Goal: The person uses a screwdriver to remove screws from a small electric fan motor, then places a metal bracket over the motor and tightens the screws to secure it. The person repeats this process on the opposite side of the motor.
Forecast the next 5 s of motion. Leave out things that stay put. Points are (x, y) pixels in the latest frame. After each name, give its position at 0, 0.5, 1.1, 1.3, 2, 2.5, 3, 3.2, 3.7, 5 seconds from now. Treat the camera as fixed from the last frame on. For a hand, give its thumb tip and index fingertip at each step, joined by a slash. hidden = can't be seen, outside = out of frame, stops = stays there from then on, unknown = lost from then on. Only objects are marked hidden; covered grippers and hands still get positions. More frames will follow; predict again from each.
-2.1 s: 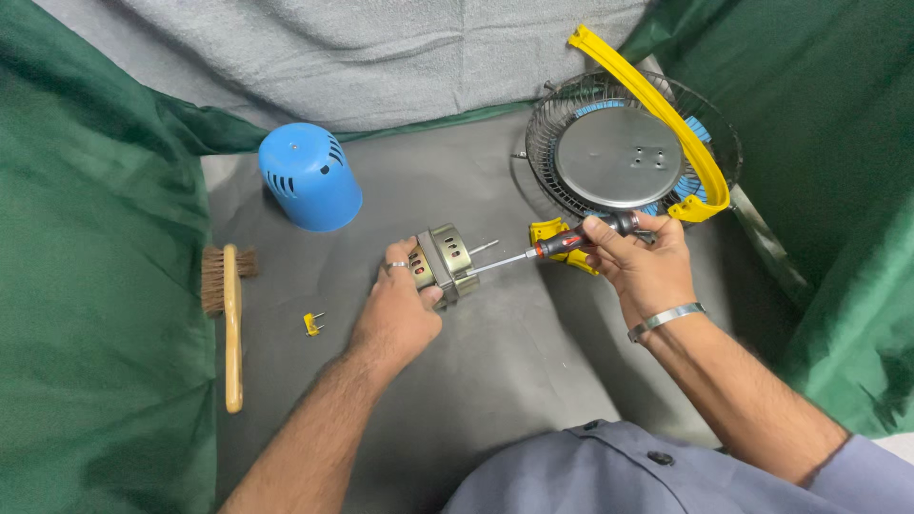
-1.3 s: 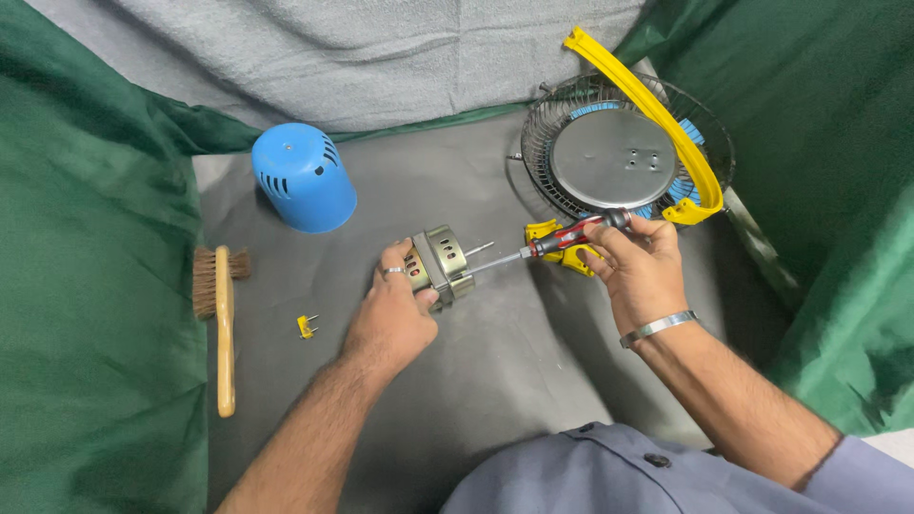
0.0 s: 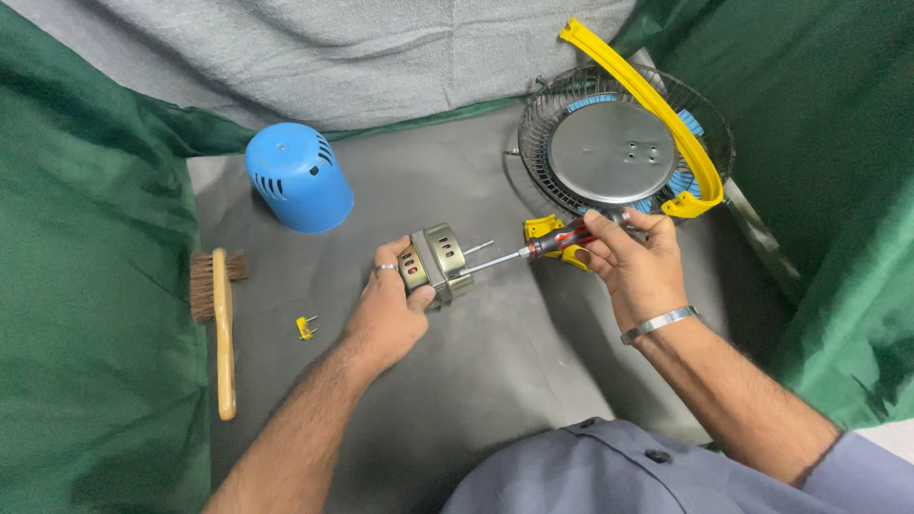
red and black screwdriver: (551, 241) (552, 241) (550, 239) (551, 244) (552, 245) (548, 242) (549, 243) (549, 242) (552, 249) (544, 293)
left hand: (427, 292)/(400, 241) (428, 292)/(400, 238) (426, 293)/(400, 237) (429, 293)/(401, 237) (427, 294)/(402, 238) (426, 291)/(400, 237) (424, 293)/(399, 237) (425, 293)/(399, 236) (425, 291)/(402, 232) (416, 286)/(414, 228)
right hand: (594, 218)/(626, 211) (588, 229)/(627, 216) (589, 226)/(626, 210) (587, 227)/(628, 221) (590, 224)/(631, 222) (591, 228)/(627, 211) (585, 230)/(627, 221) (587, 227)/(625, 211) (591, 233)/(630, 221) (565, 309)/(554, 300)

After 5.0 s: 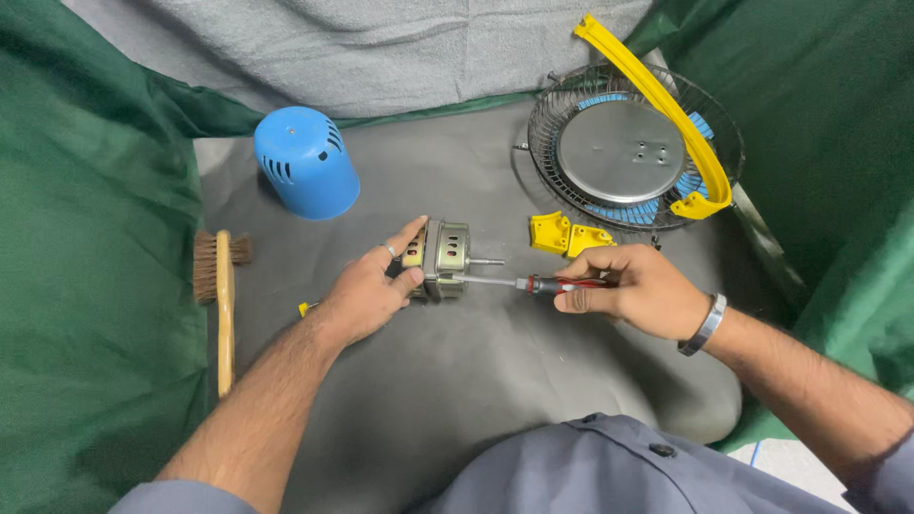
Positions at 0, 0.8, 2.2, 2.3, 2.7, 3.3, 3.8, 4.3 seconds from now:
metal fan motor: (436, 260) (439, 261) (435, 252) (434, 250) (434, 248) (434, 236) (440, 236) (435, 229)
red and black screwdriver: (550, 286) (538, 294) (531, 298) (529, 296) (524, 292) (520, 274) (520, 284) (519, 270)
left hand: (421, 274)/(421, 217) (423, 280)/(423, 216) (437, 283)/(409, 268) (439, 290)/(403, 268) (433, 275)/(401, 261) (427, 263)/(395, 241) (432, 263)/(402, 240) (432, 251)/(398, 235)
right hand: (570, 302)/(560, 292) (547, 309)/(552, 299) (550, 330)/(557, 302) (535, 323)/(544, 301) (539, 302)/(532, 301) (532, 302)/(533, 269) (529, 285)/(528, 295) (525, 295)/(536, 270)

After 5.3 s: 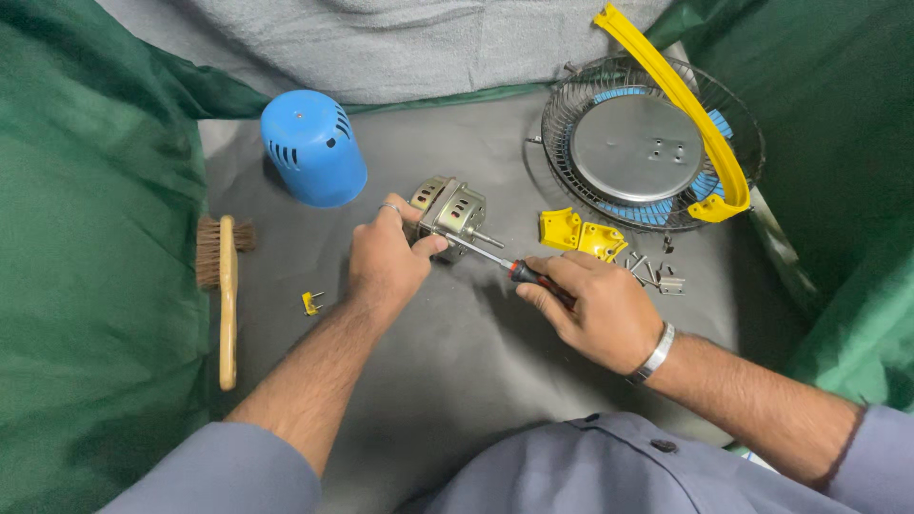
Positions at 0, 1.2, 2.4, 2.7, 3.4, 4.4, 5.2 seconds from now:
metal fan motor: (446, 217) (448, 216) (461, 215) (463, 211) (464, 237) (456, 242) (456, 242)
red and black screwdriver: (526, 271) (573, 270) (564, 306) stops
long silver screw: hidden hidden hidden hidden (640, 285) (540, 277) (552, 269)
left hand: (443, 242)/(415, 219) (441, 240)/(411, 217) (465, 216)/(435, 197) (478, 205)/(439, 162) (489, 234)/(434, 213) (546, 279)/(548, 273) (463, 235)/(468, 237)
right hand: (521, 295)/(529, 264) (585, 280)/(576, 272) (644, 274)/(646, 270) (645, 278)/(647, 276) (643, 299)/(646, 281) (550, 285)/(542, 278) (556, 271)/(539, 256)

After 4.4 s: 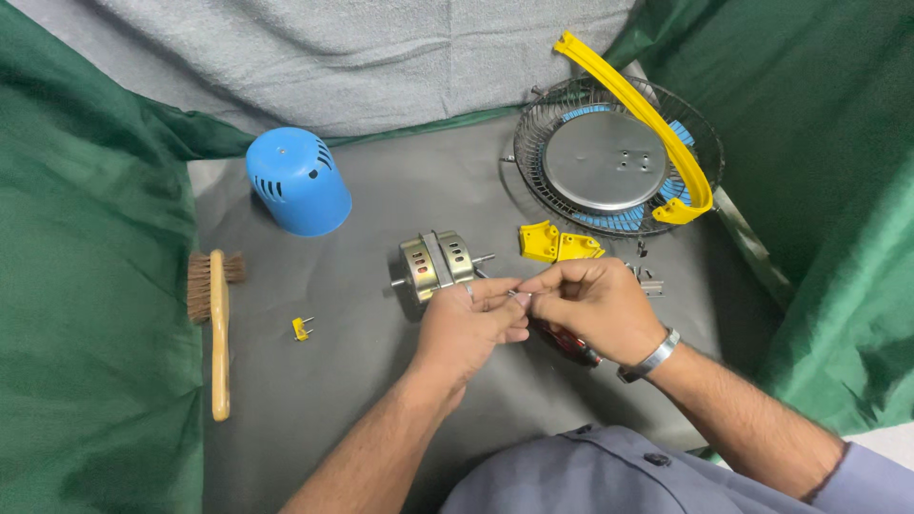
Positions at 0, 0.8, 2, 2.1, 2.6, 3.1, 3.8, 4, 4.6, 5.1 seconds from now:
metal fan motor: (437, 266) (437, 266) (439, 259) (436, 252) (443, 247) (435, 246) (441, 238) (436, 238) (431, 241) (425, 240)
long silver screw: (520, 293) (532, 283) (470, 221) (479, 220) (471, 255) (456, 256) (456, 257) (446, 257) (448, 259) hidden
left hand: (525, 295)/(529, 288) (442, 257)/(449, 258) (394, 234)/(401, 239) (400, 226)/(404, 229) (416, 262)/(412, 262) (425, 260)/(422, 266) (436, 256)/(432, 261) (433, 258)/(423, 259) (426, 259)/(422, 260) (425, 260)/(405, 255)
right hand: (530, 300)/(523, 293) (535, 285)/(519, 271) (474, 229)/(463, 233) (482, 226)/(470, 229) (485, 257)/(489, 251) (468, 261)/(474, 252) (461, 259)/(465, 248) (456, 263)/(457, 250) (457, 262)/(461, 252) (444, 263)/(447, 256)

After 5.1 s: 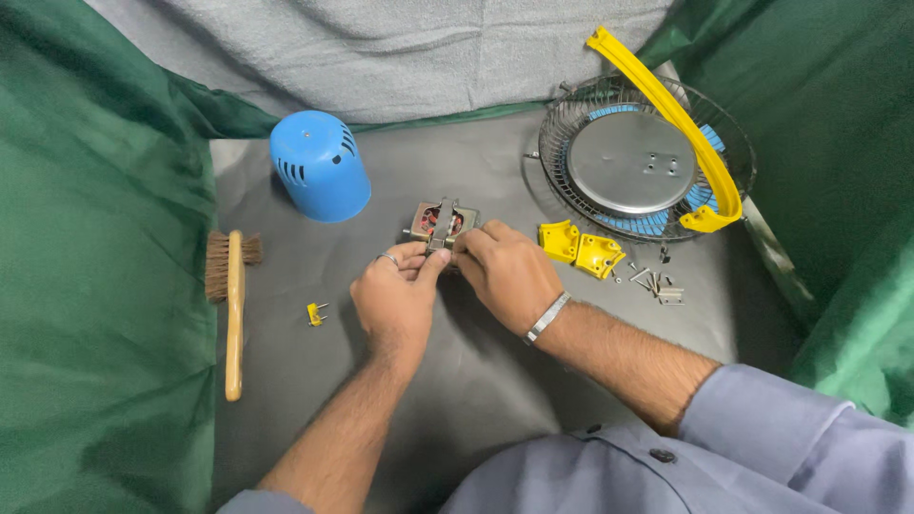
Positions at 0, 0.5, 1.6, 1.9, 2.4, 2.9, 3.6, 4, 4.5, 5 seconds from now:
red and black screwdriver: hidden (518, 289) (560, 311) (555, 306) (550, 304) (538, 317) (544, 306) (546, 294) stops
right hand: (460, 257)/(464, 250) (487, 317)/(498, 293) (563, 336)/(554, 297) (553, 327)/(548, 294) (549, 326)/(543, 287) (541, 304)/(534, 303) (554, 331)/(548, 309) (555, 325)/(555, 287) (565, 313)/(560, 291) (561, 309)/(555, 305)

